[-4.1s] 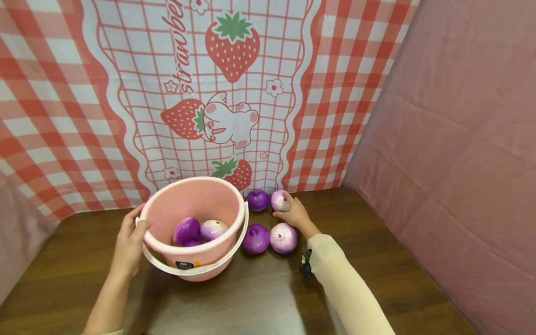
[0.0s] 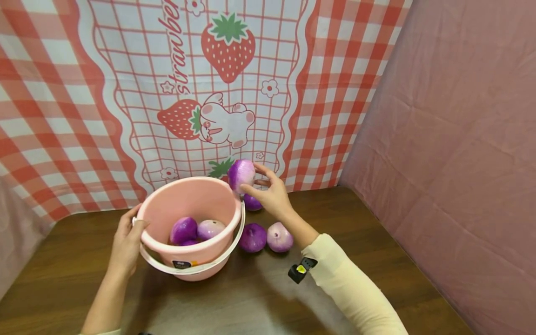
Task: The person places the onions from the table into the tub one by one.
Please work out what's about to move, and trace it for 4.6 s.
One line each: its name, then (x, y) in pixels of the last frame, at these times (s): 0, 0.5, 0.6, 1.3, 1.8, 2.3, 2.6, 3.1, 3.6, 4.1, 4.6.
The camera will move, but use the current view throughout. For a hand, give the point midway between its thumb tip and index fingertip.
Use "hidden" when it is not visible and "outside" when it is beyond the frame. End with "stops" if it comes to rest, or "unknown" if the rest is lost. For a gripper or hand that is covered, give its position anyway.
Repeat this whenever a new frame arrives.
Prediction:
pale purple and white onion: (241, 176) (229, 176) (226, 176) (211, 181) (203, 184) (209, 237) stops
right hand: (252, 174) (241, 174) (238, 174) (224, 178) (214, 180) (212, 184) (213, 185) (217, 183) (233, 180) (248, 182) (266, 191)

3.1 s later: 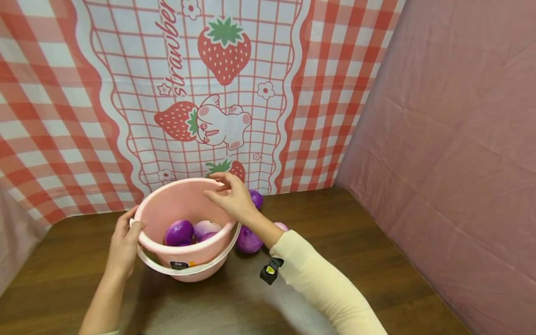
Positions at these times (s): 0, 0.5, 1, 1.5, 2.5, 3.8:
right hand: (214, 184) (230, 181) (245, 183) (262, 192) (274, 212) (275, 231)

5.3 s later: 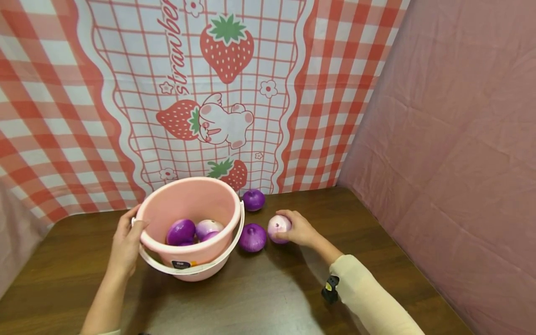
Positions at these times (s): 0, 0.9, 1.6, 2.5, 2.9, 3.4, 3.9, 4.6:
pale purple and white onion: (280, 229) (278, 216) (275, 207) (267, 194) (262, 192) (257, 188) (252, 185) (242, 183)
right hand: (280, 223) (279, 211) (276, 202) (268, 189) (262, 186) (259, 182) (254, 179) (241, 177)

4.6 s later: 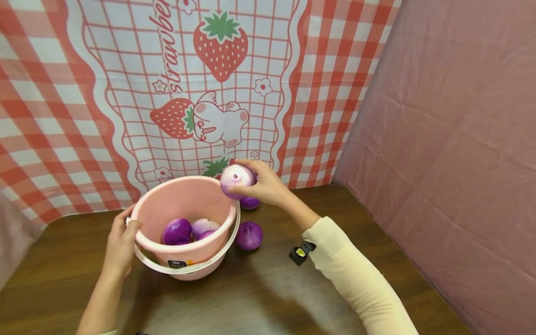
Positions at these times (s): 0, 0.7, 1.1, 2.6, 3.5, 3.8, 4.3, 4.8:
pale purple and white onion: (237, 181) (227, 184) (222, 186) (203, 196) (197, 197) (194, 197) stops
right hand: (237, 176) (228, 179) (222, 181) (204, 190) (197, 192) (195, 192) stops

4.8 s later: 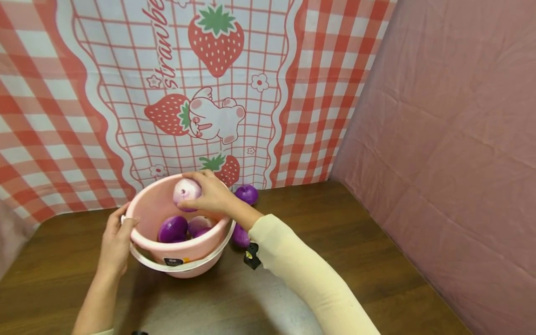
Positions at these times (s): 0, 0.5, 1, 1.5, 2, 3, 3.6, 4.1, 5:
pale purple and white onion: (188, 195) (170, 233) stops
right hand: (188, 190) (194, 183) (204, 178) (222, 175) (236, 174) (249, 192) (252, 204) (252, 209) (250, 219)

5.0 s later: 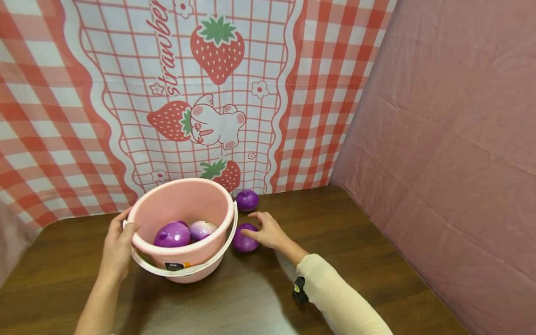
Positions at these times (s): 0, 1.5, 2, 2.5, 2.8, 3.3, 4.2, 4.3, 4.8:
dark purple onion: (245, 238) (245, 237) (247, 235) (253, 227) (256, 221) (258, 212) (260, 200) stops
right hand: (250, 223) (247, 230) (249, 228) (255, 220) (258, 213) (261, 205) (263, 191) stops

